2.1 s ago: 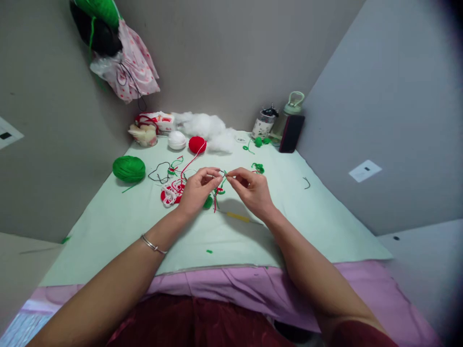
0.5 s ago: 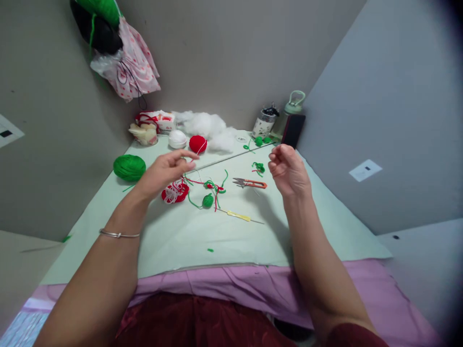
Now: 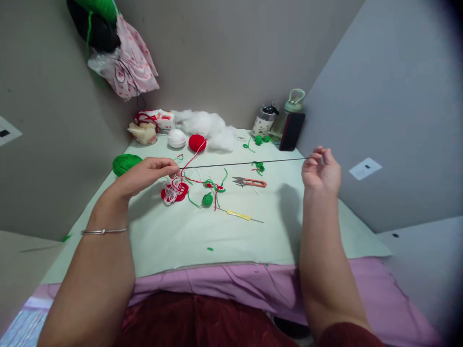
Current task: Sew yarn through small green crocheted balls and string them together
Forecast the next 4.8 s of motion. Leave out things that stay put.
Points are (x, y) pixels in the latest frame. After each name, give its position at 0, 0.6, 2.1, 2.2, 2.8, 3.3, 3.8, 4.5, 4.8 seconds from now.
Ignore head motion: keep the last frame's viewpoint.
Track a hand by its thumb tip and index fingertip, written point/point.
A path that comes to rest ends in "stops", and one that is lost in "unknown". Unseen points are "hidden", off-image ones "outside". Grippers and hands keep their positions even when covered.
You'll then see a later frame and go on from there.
small green crocheted ball: (208, 200) (208, 200) (208, 200) (208, 200) (208, 200) (208, 200) (195, 166) (203, 166) (211, 168)
black yarn with sewing needle: (242, 163) (252, 183) (250, 191) (226, 195) (235, 198) (241, 191) (250, 185) (244, 185) (237, 185)
red and white crochet piece: (174, 192) (174, 192) (174, 192) (174, 192) (174, 192) (174, 192) (161, 171) (164, 172) (164, 172)
tangle of red and green yarn scraps: (215, 187) (215, 187) (215, 187) (215, 187) (215, 187) (215, 187) (205, 165) (201, 162) (199, 160)
left hand: (181, 169)/(179, 176) (191, 168)/(190, 171) (216, 173)/(218, 174) (219, 181)/(223, 182) (221, 180)/(213, 181) (216, 176)/(211, 167) (202, 170)/(203, 162) (199, 155)/(209, 159) (207, 169)/(212, 160)
right hand: (323, 145)/(325, 153) (330, 140)/(324, 154) (214, 191)/(209, 195) (222, 182)/(218, 186) (228, 174)/(231, 177) (243, 165)/(245, 168) (256, 154)/(259, 158) (246, 164)/(242, 166) (231, 172)/(229, 174)

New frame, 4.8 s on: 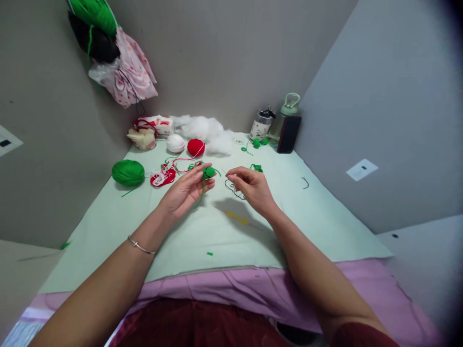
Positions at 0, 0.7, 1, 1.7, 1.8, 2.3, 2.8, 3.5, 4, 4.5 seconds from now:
black yarn with sewing needle: (235, 189) (222, 184) (221, 184) (229, 191) (230, 191) (229, 192) stops
left hand: (204, 173)/(210, 165) (211, 178)/(211, 169) (213, 182)/(207, 171) (211, 176)/(210, 170) (212, 177)/(211, 171) (212, 181)/(210, 173) (209, 175)/(213, 176) (212, 177)/(211, 176) (209, 175)/(209, 183) (201, 165)/(195, 166)
right hand: (229, 176)/(227, 178) (226, 185)/(224, 190) (226, 186)/(223, 191) (228, 183)/(226, 186) (228, 183)/(226, 188) (228, 186)/(225, 190) (227, 184)/(226, 189) (229, 187)/(226, 191) (225, 180)/(227, 182) (223, 181)/(225, 183)

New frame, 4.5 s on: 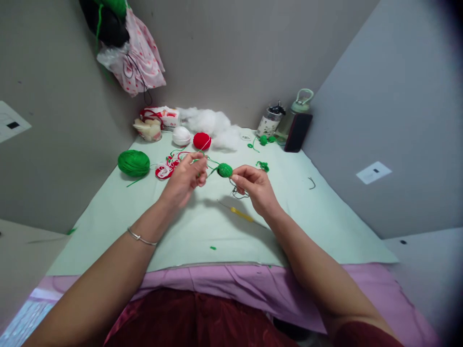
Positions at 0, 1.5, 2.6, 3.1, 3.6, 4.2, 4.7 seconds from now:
small green crocheted ball: (224, 171) (225, 182) (225, 185) (230, 194) (213, 184) (220, 191) (218, 189)
black yarn with sewing needle: (238, 191) (231, 200) (238, 196) (245, 189) (270, 175) (239, 201) (258, 174)
left hand: (210, 158)/(203, 159) (228, 192)/(230, 175) (227, 184)/(232, 182) (233, 194)/(236, 198) (216, 176)/(221, 187) (224, 181)/(226, 197) (221, 178)/(225, 191)
right hand: (231, 176)/(232, 179) (226, 191)/(225, 186) (233, 175)/(232, 179) (263, 154)/(265, 159) (343, 135)/(342, 159) (229, 190)/(229, 201) (279, 150)/(284, 156)

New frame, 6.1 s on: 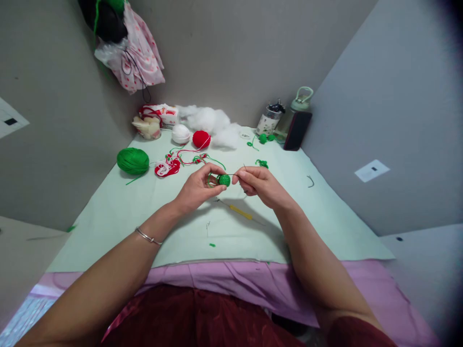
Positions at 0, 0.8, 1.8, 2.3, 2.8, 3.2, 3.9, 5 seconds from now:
small green crocheted ball: (224, 180) (214, 165) (217, 167) (219, 169) (221, 171) (221, 173) (224, 186) (220, 174)
black yarn with sewing needle: (237, 178) (241, 180) (232, 189) (232, 189) (229, 180) (237, 197) (238, 192) (228, 194)
left hand: (228, 187)/(224, 175) (217, 170)/(212, 160) (221, 172)/(214, 162) (222, 173)/(216, 166) (223, 174)/(216, 168) (226, 178)/(218, 171) (230, 189)/(226, 184) (223, 178)/(222, 169)
right hand: (237, 171)/(234, 185) (241, 165)/(233, 173) (225, 180)/(224, 183) (225, 181)/(225, 186) (223, 179)/(224, 183) (222, 179)/(230, 176) (245, 167)/(247, 169) (225, 181)/(226, 183)

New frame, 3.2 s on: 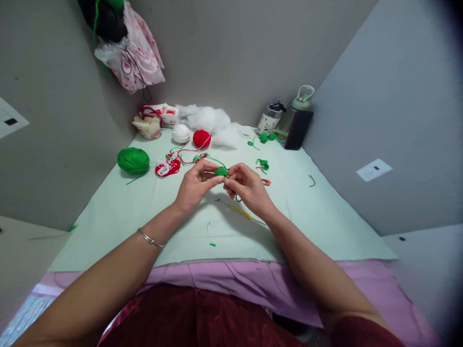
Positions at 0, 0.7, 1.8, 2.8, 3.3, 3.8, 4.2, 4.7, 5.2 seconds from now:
small green crocheted ball: (221, 173) (224, 185) (220, 174) (211, 164) (208, 166) (214, 166) (220, 173) (221, 174) (213, 169)
black yarn with sewing needle: (237, 197) (238, 191) (228, 194) (216, 192) (221, 213) (226, 200) (227, 200) (227, 201) (221, 198)
left hand: (225, 178)/(218, 170) (230, 189)/(226, 183) (223, 177)/(222, 169) (214, 168)/(211, 158) (211, 172)/(210, 163) (216, 174)/(211, 162) (221, 179)/(217, 169) (223, 181)/(221, 172) (217, 176)/(218, 165)
right hand: (222, 179)/(230, 175) (245, 167)/(247, 169) (225, 181)/(226, 183) (217, 178)/(212, 185) (230, 227)/(222, 239) (230, 174)/(224, 181) (230, 170)/(226, 176) (222, 176)/(229, 181) (221, 178)/(219, 185)

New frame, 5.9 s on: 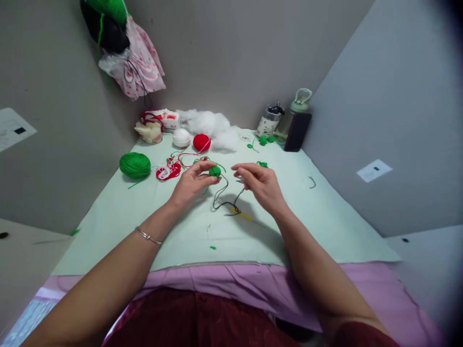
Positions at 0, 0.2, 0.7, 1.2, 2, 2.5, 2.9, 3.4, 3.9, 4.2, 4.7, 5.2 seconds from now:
small green crocheted ball: (215, 172) (214, 168) (216, 171) (216, 173) (218, 174) (218, 176) (220, 181) (221, 184) (221, 187) (219, 181) (220, 180) (223, 185)
black yarn with sewing needle: (226, 201) (227, 203) (223, 202) (223, 203) (223, 202) (223, 203) (223, 203) (231, 183) (235, 183) (237, 183) (232, 176) (232, 179)
left hand: (219, 178)/(215, 166) (215, 173)/(215, 162) (216, 174)/(217, 165) (218, 175)/(217, 167) (219, 177)/(216, 170) (221, 180)/(216, 172) (225, 187)/(221, 177) (224, 190)/(223, 180) (223, 188)/(224, 183) (219, 177)/(223, 174) (225, 185)/(224, 177) (228, 189)/(227, 182)
right hand: (237, 168)/(232, 171) (249, 163)/(239, 166) (230, 176)/(231, 179) (229, 180)/(227, 184) (224, 180)/(224, 183) (223, 179)/(226, 184) (224, 185)/(226, 186) (280, 138)/(280, 152) unknown

